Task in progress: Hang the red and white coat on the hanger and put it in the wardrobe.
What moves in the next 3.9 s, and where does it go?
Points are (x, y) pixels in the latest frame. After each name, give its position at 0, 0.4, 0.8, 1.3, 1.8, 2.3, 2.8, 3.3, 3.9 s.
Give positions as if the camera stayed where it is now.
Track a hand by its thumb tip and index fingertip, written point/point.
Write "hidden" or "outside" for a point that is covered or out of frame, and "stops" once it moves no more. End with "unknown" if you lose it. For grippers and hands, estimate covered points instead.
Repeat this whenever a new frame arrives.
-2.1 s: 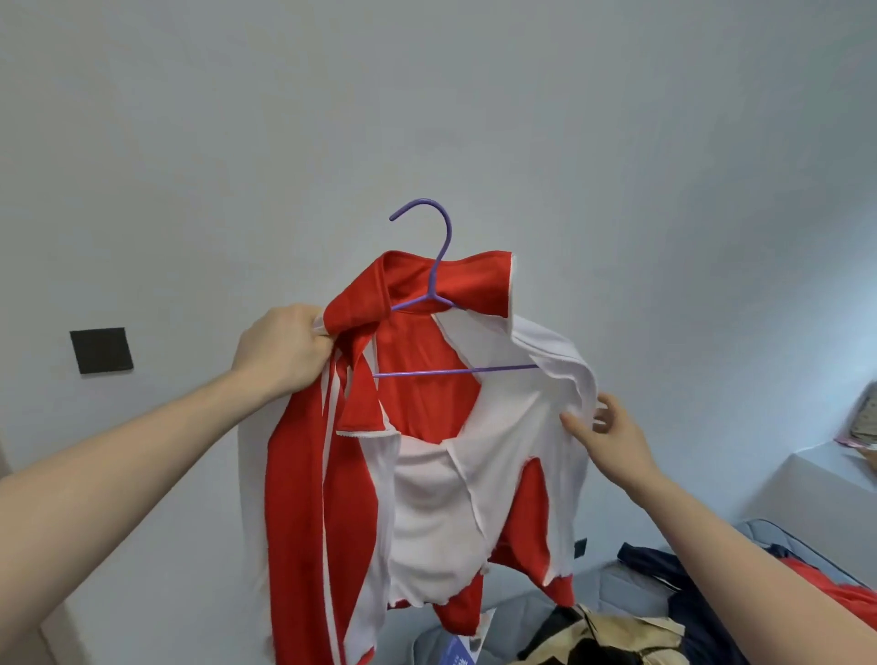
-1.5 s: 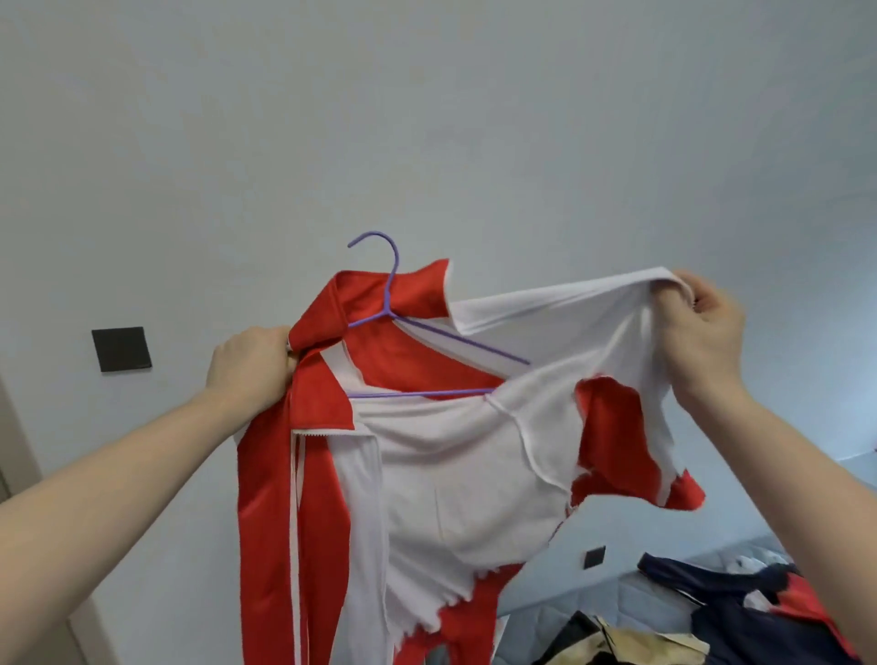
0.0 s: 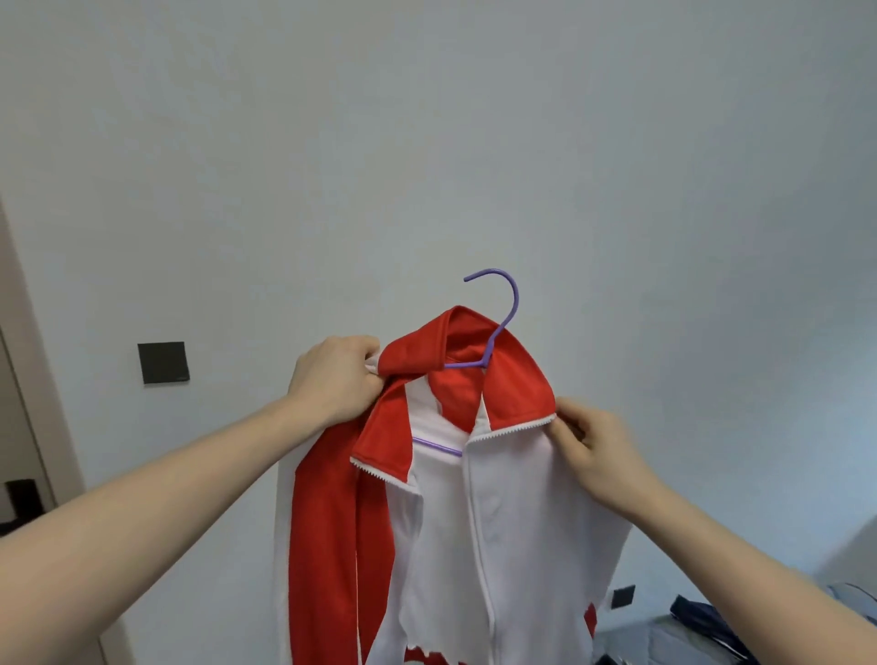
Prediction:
red and white jacket: (445, 507) (413, 526) (358, 530) (248, 535) (160, 542) outside hidden hidden hidden
light purple hanger: (486, 359) (414, 364) (365, 401) (250, 423) (147, 468) outside hidden hidden hidden
left hand: (371, 364)/(355, 372) (409, 373)/(381, 392) (321, 424)/(316, 397) (193, 447)/(201, 452) (47, 533)/(54, 502) outside unknown
right hand: (543, 416)/(527, 419) (463, 420)/(466, 447) (418, 437)/(420, 463) (297, 447)/(293, 465) (211, 479)/(193, 491) outside unknown

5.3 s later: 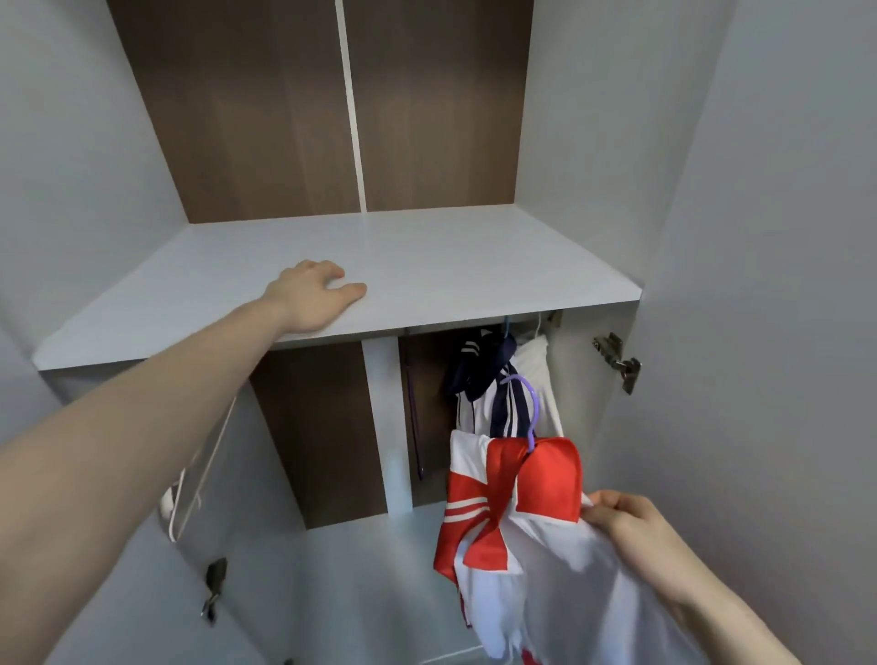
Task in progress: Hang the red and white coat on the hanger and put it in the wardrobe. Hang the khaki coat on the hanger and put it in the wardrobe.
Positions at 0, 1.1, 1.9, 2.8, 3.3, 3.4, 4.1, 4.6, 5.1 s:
red and white jacket: (534, 555) (474, 460) (472, 468) (473, 451) (473, 451) (473, 451) (473, 451) (473, 451) hidden
light purple hanger: (530, 436) hidden (472, 331) hidden hidden hidden (455, 363) hidden hidden
dark thin hanger: (410, 377) (410, 377) (410, 377) (407, 382) (387, 378) (392, 401) (534, 606) outside hidden
left hand: (361, 281)/(342, 274) (362, 281)/(346, 268) (363, 280)/(347, 269) (363, 279)/(346, 267) (362, 283)/(348, 272) (364, 284)/(351, 275) (462, 496)/(474, 486) outside unknown
right hand: (576, 512)/(572, 535) (489, 369)/(481, 373) (488, 407)/(484, 386) (415, 411)/(405, 417) (423, 430)/(409, 439) (433, 452)/(423, 466) outside unknown

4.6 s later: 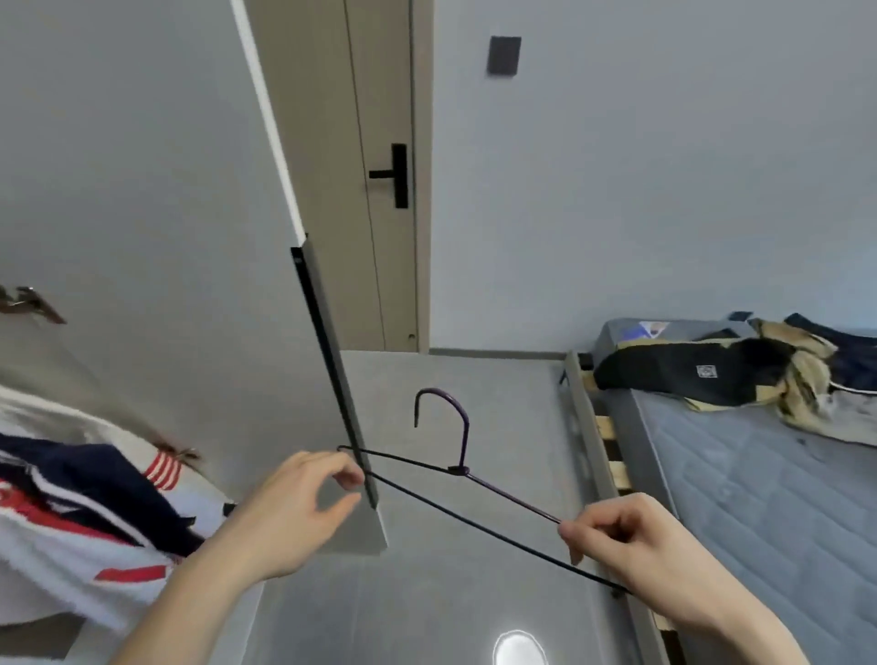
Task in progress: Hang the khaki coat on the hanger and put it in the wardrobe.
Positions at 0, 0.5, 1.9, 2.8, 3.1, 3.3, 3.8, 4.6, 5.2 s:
dark thin hanger: (459, 470) (668, 387) (775, 255) (801, 320) (802, 328) (807, 295) (851, 183) outside (876, 180)
khaki and black coat: (719, 370) (719, 370) (719, 370) (721, 360) (731, 338) (743, 301) (740, 233) (776, 218) (740, 153)
left hand: (357, 491)/(361, 484) (550, 391)/(555, 387) (664, 263)/(667, 256) (759, 325)/(766, 333) (775, 309)/(779, 310) (786, 264)/(799, 262) (841, 169)/(850, 159) (766, 182)/(747, 188) (855, 91)/(825, 99)
right hand: (556, 527)/(575, 565) (767, 432)/(809, 470) (779, 283)/(774, 296) (774, 329)/(768, 328) (750, 329)/(757, 327) (742, 290)/(759, 303) (809, 211)/(822, 211) (860, 175)/(870, 161) (841, 211)/(844, 208)

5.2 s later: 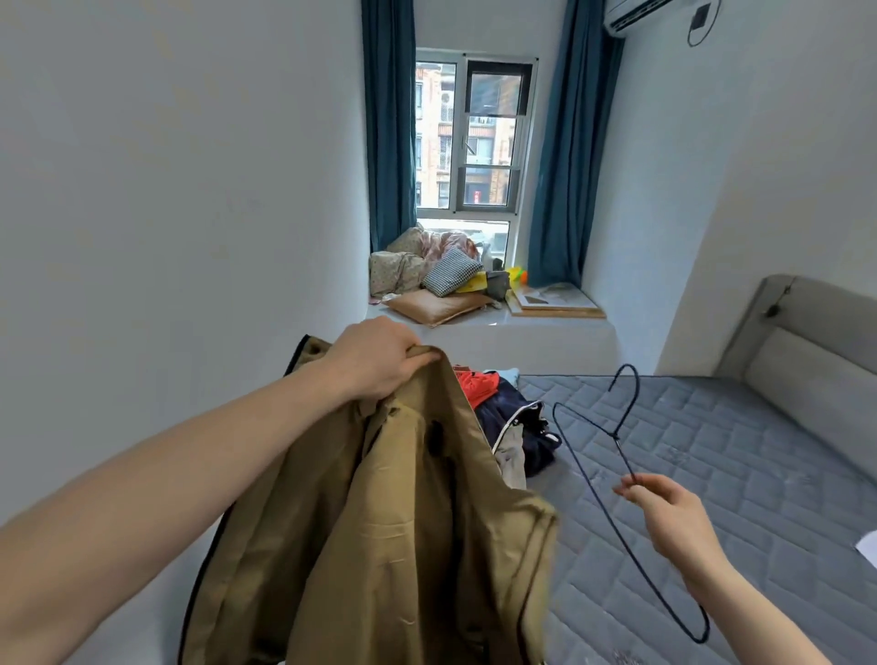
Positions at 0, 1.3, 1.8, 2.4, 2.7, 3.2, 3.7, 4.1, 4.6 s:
dark thin hanger: (614, 436) (586, 274) (575, 297) (619, 358) (598, 389) (571, 392) (528, 355) (594, 329) (630, 327)
khaki and black coat: (384, 521) (523, 499) (521, 528) (503, 527) (444, 501) (391, 495) (455, 505) (523, 508) (538, 502)
left hand: (439, 345)/(400, 368) (453, 443)/(461, 411) (441, 551)/(441, 524) (387, 405)/(396, 408) (406, 322)/(389, 348) (397, 333)/(379, 348) (478, 316)/(478, 330) (487, 410)/(489, 382) (478, 510)/(487, 509)
right hand: (623, 488)/(619, 482) (580, 350)/(582, 343) (573, 382)/(575, 367) (640, 423)/(642, 425) (610, 435)/(633, 455) (599, 421)/(597, 455) (476, 435)/(525, 416) (570, 402)/(587, 398) (619, 415)/(631, 404)

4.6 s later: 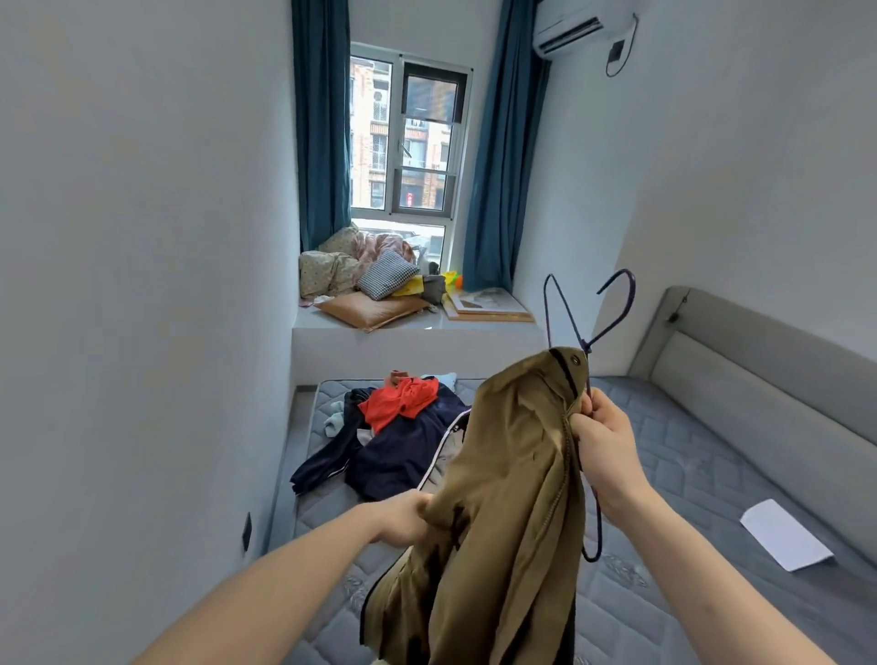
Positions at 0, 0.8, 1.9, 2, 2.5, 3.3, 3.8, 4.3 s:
dark thin hanger: (585, 347) (603, 389) (474, 390) (492, 393) (524, 372) (500, 331) (444, 326) (509, 208)
khaki and black coat: (493, 521) (391, 502) (380, 503) (383, 503) (426, 476) (380, 480) (465, 453) (474, 423)
left hand: (432, 534)/(441, 532) (380, 330)/(376, 333) (468, 364)/(454, 357) (480, 397)/(462, 392) (440, 326)/(428, 317) (403, 310)/(380, 303) (376, 321)/(368, 325) (407, 294)/(388, 302)
right hand: (574, 433)/(588, 424) (607, 418)/(624, 457) (488, 415)/(502, 466) (493, 420)/(512, 478) (523, 401)/(520, 455) (479, 508)/(482, 512) (625, 278)/(626, 276) (383, 378)/(407, 376)

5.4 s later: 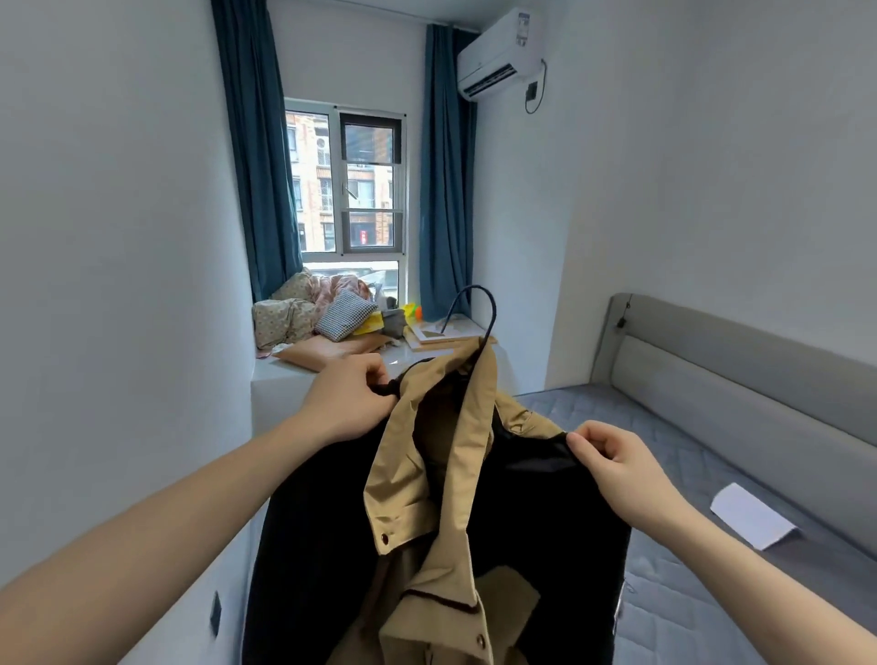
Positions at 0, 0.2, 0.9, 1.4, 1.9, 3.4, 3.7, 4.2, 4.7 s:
dark thin hanger: (482, 346) (556, 369) outside outside outside hidden hidden hidden hidden
khaki and black coat: (445, 521) (524, 529) outside outside outside hidden hidden hidden hidden
left hand: (397, 396)/(378, 392) (456, 416)/(464, 397) outside outside outside unknown
right hand: (565, 434)/(574, 463) (641, 461)/(646, 488) outside outside outside unknown

